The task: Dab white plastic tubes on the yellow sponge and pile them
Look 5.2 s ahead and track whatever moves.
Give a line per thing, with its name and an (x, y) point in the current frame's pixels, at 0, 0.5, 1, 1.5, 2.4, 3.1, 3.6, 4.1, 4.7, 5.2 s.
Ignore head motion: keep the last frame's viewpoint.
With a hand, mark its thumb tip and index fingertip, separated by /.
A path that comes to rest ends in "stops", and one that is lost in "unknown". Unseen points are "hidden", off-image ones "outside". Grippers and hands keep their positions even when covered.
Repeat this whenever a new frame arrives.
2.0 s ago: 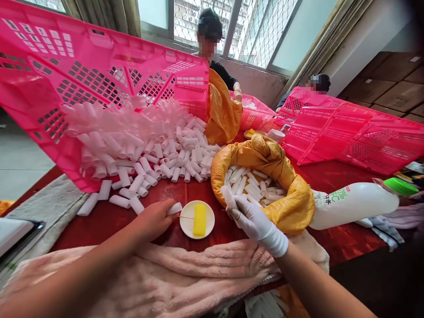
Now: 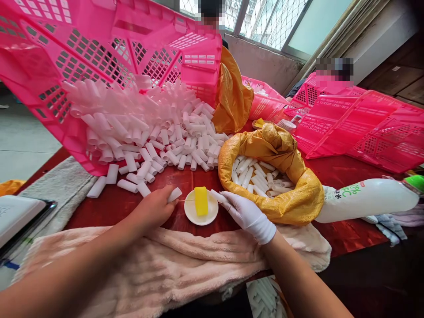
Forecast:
translucent white tube sleeve: (174, 195) (175, 199) (183, 198) (184, 197) (184, 198) (196, 203) (205, 231) hidden hidden hidden
white plastic tube: (219, 198) (263, 168) (213, 189) (207, 197) (208, 199) (202, 202) (222, 233) hidden hidden hidden
white plastic tube: hidden hidden hidden hidden hidden hidden hidden hidden (249, 182) (207, 202)
left hand: (176, 200)/(173, 201) (176, 203)/(173, 205) (178, 201)/(186, 197) (179, 201)/(185, 200) (181, 203)/(184, 200) (191, 207)/(189, 205) (196, 236)/(198, 224) (146, 190)/(153, 190) (177, 205)/(176, 207) (180, 204)/(178, 206)
right hand: (221, 200)/(214, 192) (258, 171)/(261, 169) (218, 194)/(212, 184) (214, 200)/(205, 195) (217, 202)/(210, 200) (204, 187)/(202, 198) (238, 232)/(232, 231) (308, 262)/(304, 254) (239, 178)/(237, 175) (217, 207)/(206, 198)

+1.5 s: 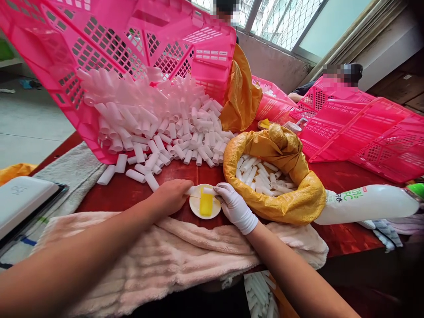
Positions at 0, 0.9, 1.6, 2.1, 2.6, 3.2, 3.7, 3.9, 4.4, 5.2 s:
translucent white tube sleeve: (189, 191) (189, 192) (201, 197) (211, 223) hidden hidden hidden hidden hidden hidden
white plastic tube: (212, 192) (213, 194) (208, 195) (227, 225) hidden hidden hidden hidden hidden hidden
translucent white tube sleeve: hidden hidden hidden hidden hidden (185, 195) (186, 194) (188, 193) (189, 191) (198, 211)
white plastic tube: hidden hidden hidden hidden hidden (254, 180) (212, 197) (212, 201) (207, 210) (207, 209)
left hand: (184, 194)/(190, 193) (186, 196)/(189, 193) (196, 200)/(193, 198) (202, 227)/(203, 216) (153, 181)/(160, 183) (183, 197)/(181, 200) (186, 197)/(183, 199) (185, 197)/(183, 198) (186, 195)/(187, 192) (200, 220)/(193, 217)
right hand: (219, 195)/(209, 190) (221, 197)/(214, 195) (211, 181)/(208, 192) (243, 225)/(237, 224) (305, 260)/(302, 253) (245, 176)/(242, 173) (221, 202)/(211, 193) (221, 208)/(210, 201) (216, 215)/(209, 213) (206, 193)/(206, 208)

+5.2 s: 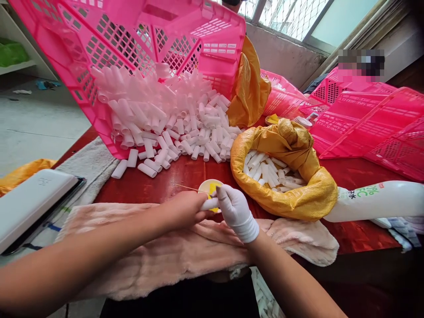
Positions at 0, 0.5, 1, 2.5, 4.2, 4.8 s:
translucent white tube sleeve: (207, 205) (227, 225) hidden hidden hidden hidden
white plastic tube: (216, 202) (244, 228) hidden hidden hidden hidden
left hand: (209, 213)/(202, 210) (225, 221)/(225, 215) unknown
right hand: (216, 186)/(215, 201) (262, 223)/(253, 229) (314, 267)/(308, 261) (228, 204)/(219, 195) unknown

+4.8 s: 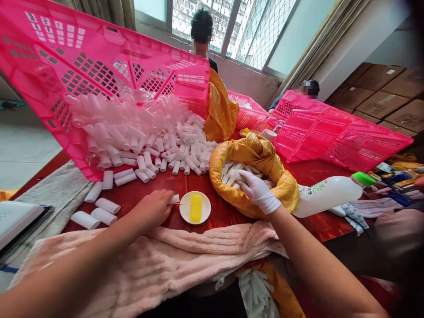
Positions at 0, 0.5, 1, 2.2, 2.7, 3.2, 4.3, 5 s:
translucent white tube sleeve: (173, 200) (178, 198) (177, 198) (193, 225) hidden hidden hidden hidden
white plastic tube: hidden (201, 203) (199, 210) (203, 221) hidden hidden hidden hidden
translucent white tube sleeve: (107, 206) (107, 206) (107, 206) (107, 206) (107, 206) hidden (175, 199) (180, 203)
white plastic tube: hidden hidden hidden hidden hidden hidden (199, 211) (193, 200)
left hand: (171, 204)/(173, 201) (177, 203)/(174, 202) (178, 202)/(174, 201) (196, 240)/(193, 233) (70, 228)/(94, 212) unknown
right hand: (233, 182)/(228, 175) (208, 207)/(200, 201) (208, 216)/(198, 209) (206, 214)/(205, 221) unknown

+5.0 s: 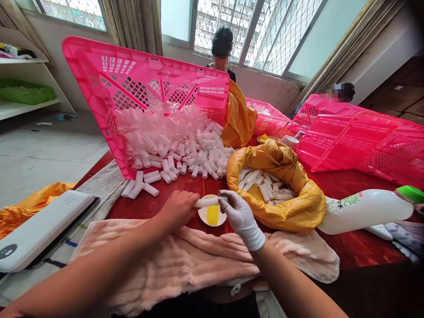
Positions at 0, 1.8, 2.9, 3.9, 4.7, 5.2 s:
translucent white tube sleeve: hidden hidden (197, 201) (198, 198) (206, 207) (210, 206)
white plastic tube: hidden hidden (222, 197) (217, 214) (221, 208) (218, 198)
left hand: (198, 207)/(197, 204) (152, 189)/(155, 191) (197, 204)/(194, 204) (197, 202)/(194, 201) (205, 210)/(203, 208) (210, 211)/(204, 209)
right hand: (219, 198)/(218, 195) (314, 288)/(312, 283) (220, 200)/(218, 194) (230, 218)/(217, 215) (227, 205)/(222, 204) (227, 170)/(233, 185)

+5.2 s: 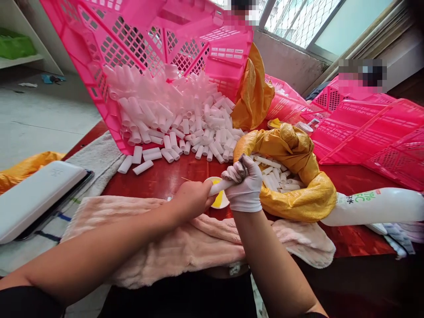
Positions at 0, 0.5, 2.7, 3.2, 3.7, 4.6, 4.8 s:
white plastic tube: (226, 184) (221, 192) hidden hidden hidden hidden hidden
translucent white tube sleeve: (142, 167) (142, 167) (145, 176) (200, 181) (202, 181) (204, 181) (203, 185)
white plastic tube: hidden hidden hidden (257, 224) (224, 190) (224, 193) (222, 185)
left hand: (215, 195)/(207, 192) (217, 206)/(211, 209) (138, 170)/(154, 173) (195, 185)/(194, 185) (197, 184)/(195, 185) (200, 184)/(198, 183) (205, 188)/(204, 185)

